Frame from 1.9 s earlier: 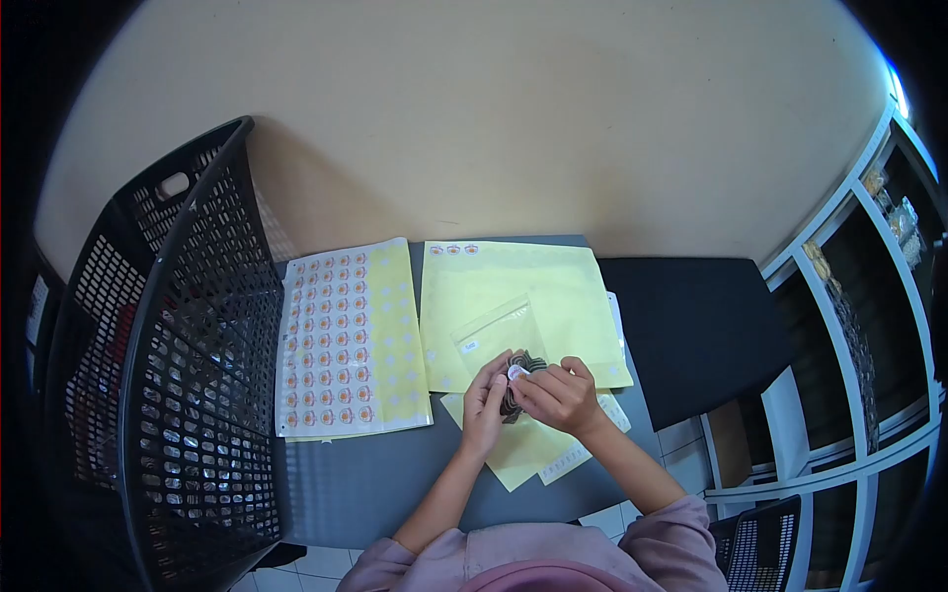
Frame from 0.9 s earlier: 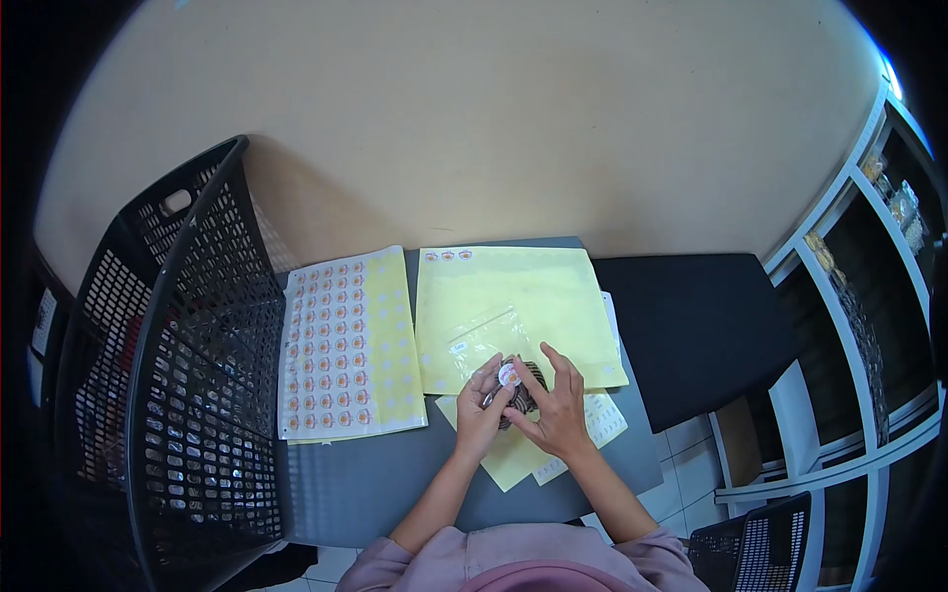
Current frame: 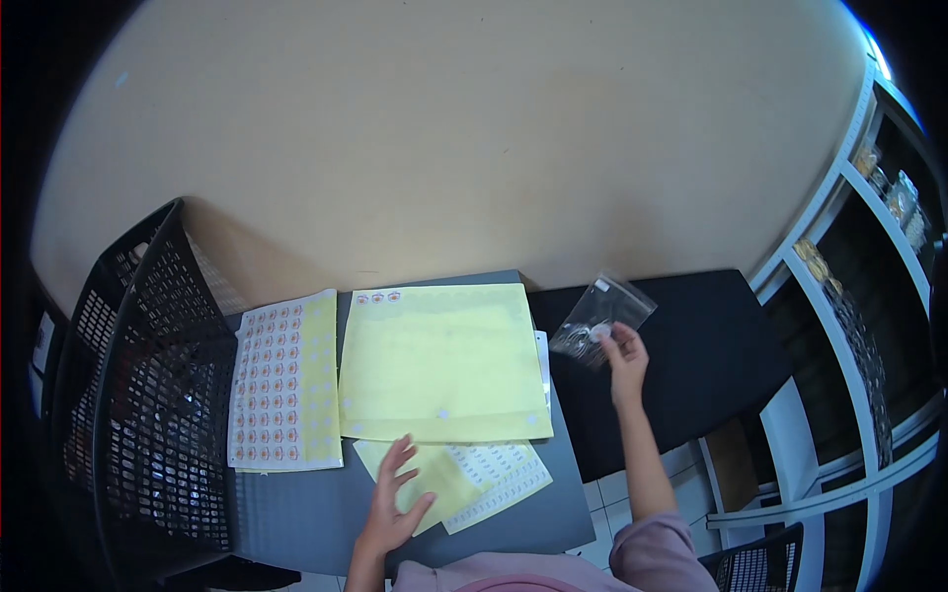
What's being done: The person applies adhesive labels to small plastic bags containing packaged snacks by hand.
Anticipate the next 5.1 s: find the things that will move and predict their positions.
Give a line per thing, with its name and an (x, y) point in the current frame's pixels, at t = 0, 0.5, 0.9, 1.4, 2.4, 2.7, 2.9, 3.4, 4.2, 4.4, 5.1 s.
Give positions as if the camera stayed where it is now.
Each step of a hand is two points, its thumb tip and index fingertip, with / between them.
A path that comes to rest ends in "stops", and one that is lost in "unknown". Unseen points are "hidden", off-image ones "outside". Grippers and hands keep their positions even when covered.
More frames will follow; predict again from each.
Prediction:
clear zip bag of dark swirl snacks: (600, 326) (554, 277) stops
clear zip bag of dark swirl snacks: hidden hidden hidden hidden hidden hidden (157, 482) (76, 465) (237, 485) (253, 478) (243, 479)
round white and orange logo sticker: (600, 333) (555, 280) stops
left hand: (436, 498)/(400, 441) (335, 541)/(307, 529) (341, 535)/(316, 523) (344, 546)/(335, 538) outside outside outside outside (230, 498)/(211, 462) (254, 471)/(235, 456) (247, 470)/(220, 444)
right hand: (604, 339)/(612, 325) (565, 278)/(564, 266) (578, 280)/(578, 270) (559, 236)/(550, 225) (144, 474)/(142, 464) (178, 491)/(178, 481) (171, 482)/(173, 473) (73, 451)/(72, 449) (230, 434)/(224, 398) (249, 450)/(242, 407) (247, 468)/(247, 458)

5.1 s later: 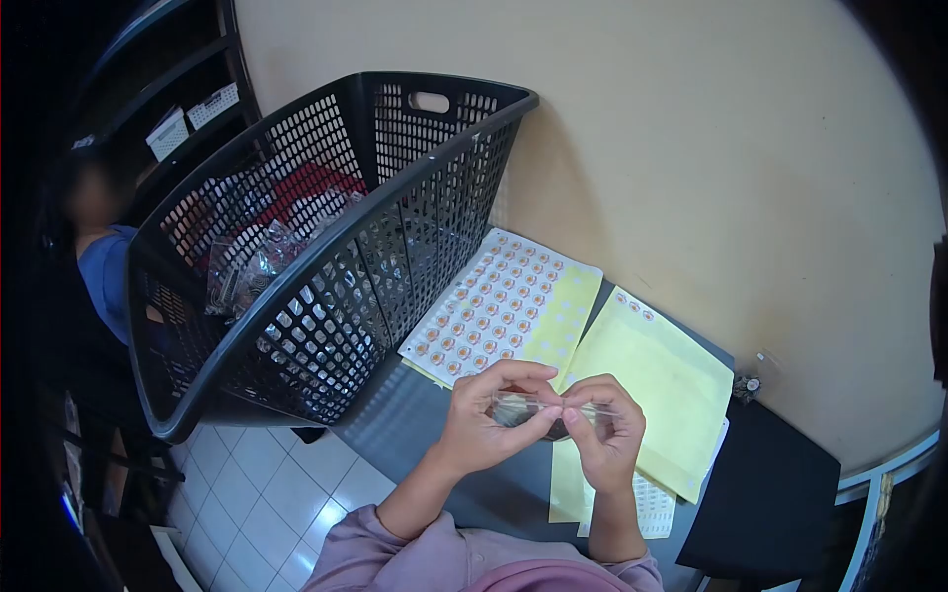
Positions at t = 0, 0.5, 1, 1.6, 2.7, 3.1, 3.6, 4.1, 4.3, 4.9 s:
clear zip bag of dark swirl snacks: (545, 417) (552, 420) (556, 415) (560, 408) (487, 329) (490, 310) (499, 316) (496, 312) (491, 334) hidden
large yellow backing sheet with a few round stickers: (655, 388) (655, 388) (655, 388) (655, 388) (655, 388) (655, 388) (655, 388) (655, 379) (673, 381) (544, 387)
round white and orange logo sticker: (621, 297) (621, 297) (621, 297) (621, 297) (621, 297) (621, 297) (621, 297) (621, 297) (628, 291) (476, 290)
left hand: (555, 411)/(550, 373) (553, 413)/(537, 366) (543, 399)/(522, 341) (521, 393)/(516, 326) (457, 324)/(477, 318) (468, 315)/(490, 319) (472, 318)/(495, 318) (479, 317)/(485, 312) (483, 339)/(468, 306) (456, 306)/(484, 303)
right hand: (562, 410)/(568, 401) (559, 411)/(563, 404) (570, 405)/(576, 399) (596, 392)/(584, 389) (527, 375)/(530, 351) (494, 392)/(513, 366) (517, 385)/(557, 358) (578, 407)/(582, 382) (631, 399)/(633, 372) (499, 474)/(485, 455)

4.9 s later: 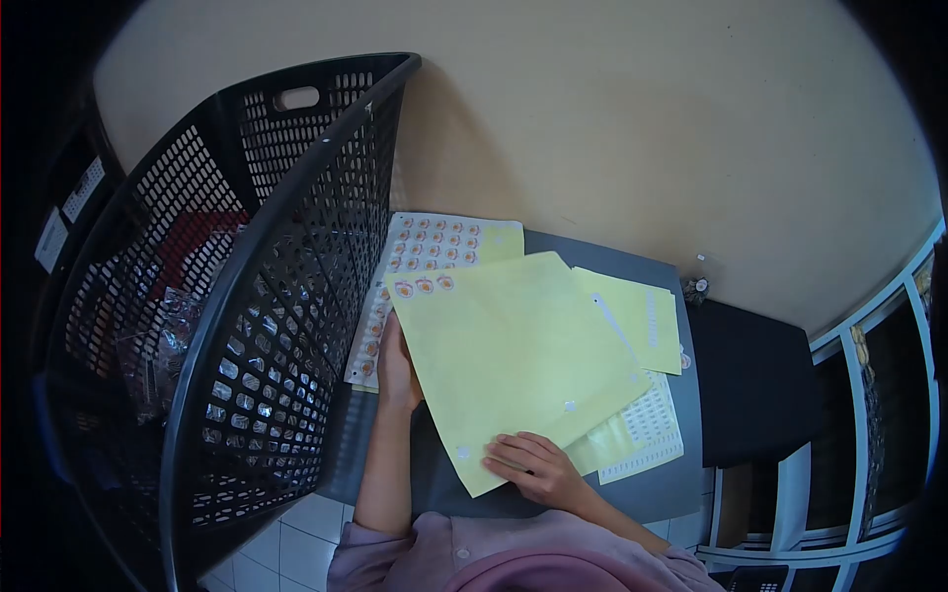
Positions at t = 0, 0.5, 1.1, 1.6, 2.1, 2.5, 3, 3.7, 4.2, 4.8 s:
clear zip bag of dark swirl snacks: hidden hidden hidden hidden hidden hidden hidden (445, 334) (429, 311) (445, 309)
large yellow backing sheet with a few round stickers: (511, 363) (512, 356) (520, 362) (519, 363) (522, 362) (504, 358) (511, 341) (578, 305) stops
round white and orange logo sticker: (403, 289) (415, 290) (424, 297) (431, 296) (455, 277) (532, 242) (635, 319) (670, 318) (639, 296) (474, 324)
left hand: (392, 314)/(418, 299) (408, 321)/(411, 312) (415, 324)/(421, 314) (415, 324)/(420, 323) (420, 325)/(425, 325) (409, 323)/(413, 317) (392, 317)/(396, 300) (464, 373)/(404, 319) (441, 344)/(409, 303) (461, 353)/(448, 316)
right hand: (512, 470)/(490, 458) (469, 375)/(461, 347) (428, 311)/(422, 300) (435, 304)/(431, 297) (447, 280)/(448, 274) (532, 247)/(534, 242) (641, 322)/(626, 326) (677, 325)/(663, 325) (643, 306)/(648, 299) (474, 348)/(468, 341)

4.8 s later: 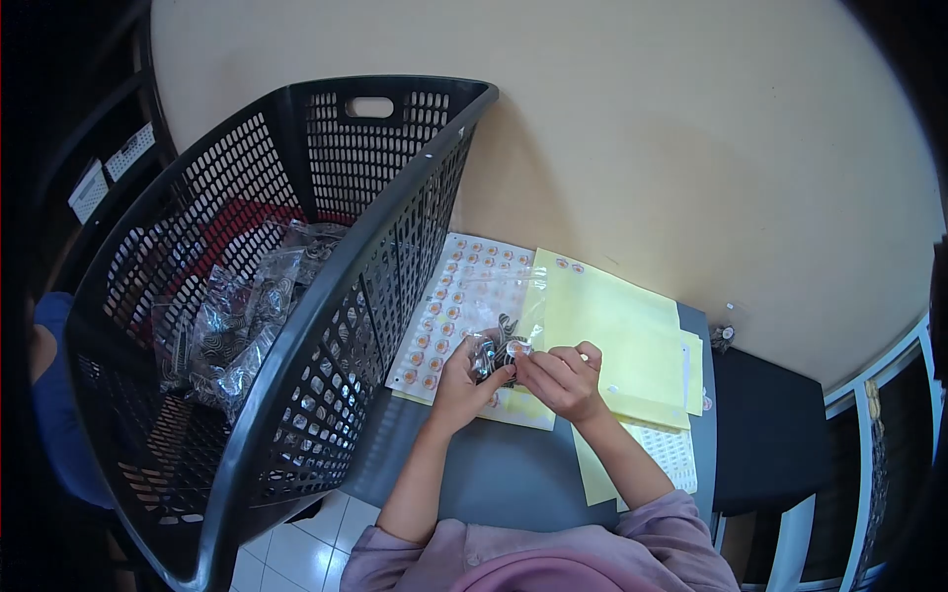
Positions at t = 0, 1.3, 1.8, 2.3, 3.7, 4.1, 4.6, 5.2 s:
clear zip bag of dark swirl snacks: (499, 329) (510, 346) (511, 345) (476, 331) (596, 352) (601, 365) (611, 371) (615, 378)
round white and orange logo sticker: (517, 348) (516, 350) (519, 355) (476, 331) (594, 361) (596, 371) (609, 382) (614, 387)
left hand: (509, 371)/(500, 336) (512, 378)/(509, 344) (514, 381)/(510, 344) (474, 336)/(471, 325) (597, 367)/(601, 358) (594, 375)/(602, 369) (606, 385)/(612, 378) (613, 391)/(617, 384)
right hand: (524, 368)/(521, 360) (525, 371)/(518, 338) (521, 383)/(517, 345) (541, 405)/(546, 375) (629, 476)/(655, 445) (626, 456)/(648, 432) (626, 454)/(639, 438) (630, 448)/(635, 445)

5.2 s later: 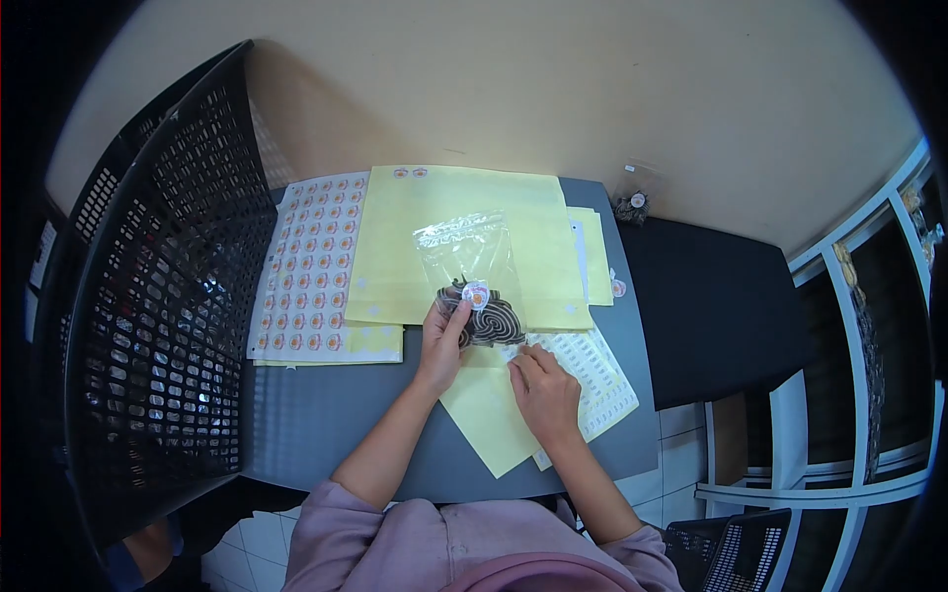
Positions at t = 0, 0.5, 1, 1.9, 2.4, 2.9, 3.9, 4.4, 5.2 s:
clear zip bag of dark swirl snacks: (472, 286) (490, 292) (503, 288) (501, 293) (488, 294) (699, 203) (642, 199) stops
round white and orange logo sticker: (476, 296) (509, 308) hidden hidden (499, 313) (692, 215) (641, 209) stops
tiny white label: hidden (550, 336) (477, 294) (474, 293) (439, 275) (697, 170) (632, 173) stops
left hand: (464, 303)/(471, 292) (500, 326)/(477, 291) (513, 353)/(477, 292) (512, 354)/(493, 308) (491, 336)/(436, 281) (517, 351)/(491, 287) (524, 369)/(533, 345) (486, 396)/(459, 367) (231, 553)/(210, 555)
right hand: (513, 367)/(520, 363) (553, 341)/(561, 336) (481, 311)/(489, 301) (463, 327)/(475, 302) (539, 316)/(555, 275) (683, 236)/(691, 227) (661, 236)/(680, 210) (433, 336)/(412, 301) (66, 376)/(61, 365)

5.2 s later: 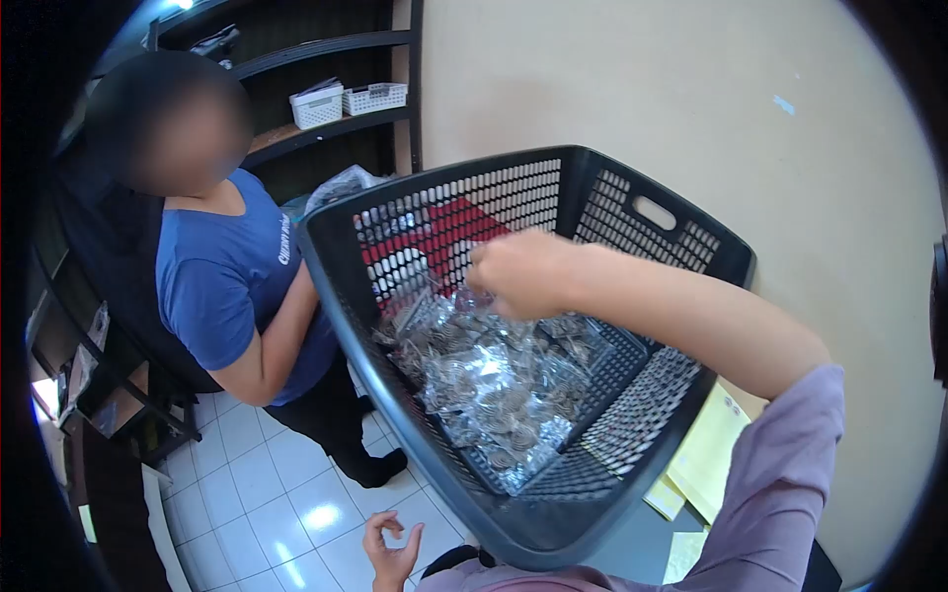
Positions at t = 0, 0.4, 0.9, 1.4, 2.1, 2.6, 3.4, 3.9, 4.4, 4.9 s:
clear zip bag of dark swirl snacks: hidden hidden (480, 366) (792, 293) (766, 536) (783, 533) (786, 529) stops
left hand: (417, 530)/(394, 516) (338, 528)/(319, 516) (394, 532)/(377, 504) outside/(562, 583) (766, 529)/(773, 510) (788, 519)/(789, 516) (788, 522)/(798, 504) (783, 519)/(797, 490) (786, 511)/(803, 466) (781, 500)/(804, 459)
right hand: (508, 309)/(496, 286) (556, 430)/(580, 408) (510, 334)/(494, 330) (878, 279)/(857, 251) (799, 529)/(819, 500) (794, 525)/(801, 519) (789, 526)/(796, 522) (789, 526)/(796, 521) (796, 521)/(800, 517) (798, 518)/(800, 515)

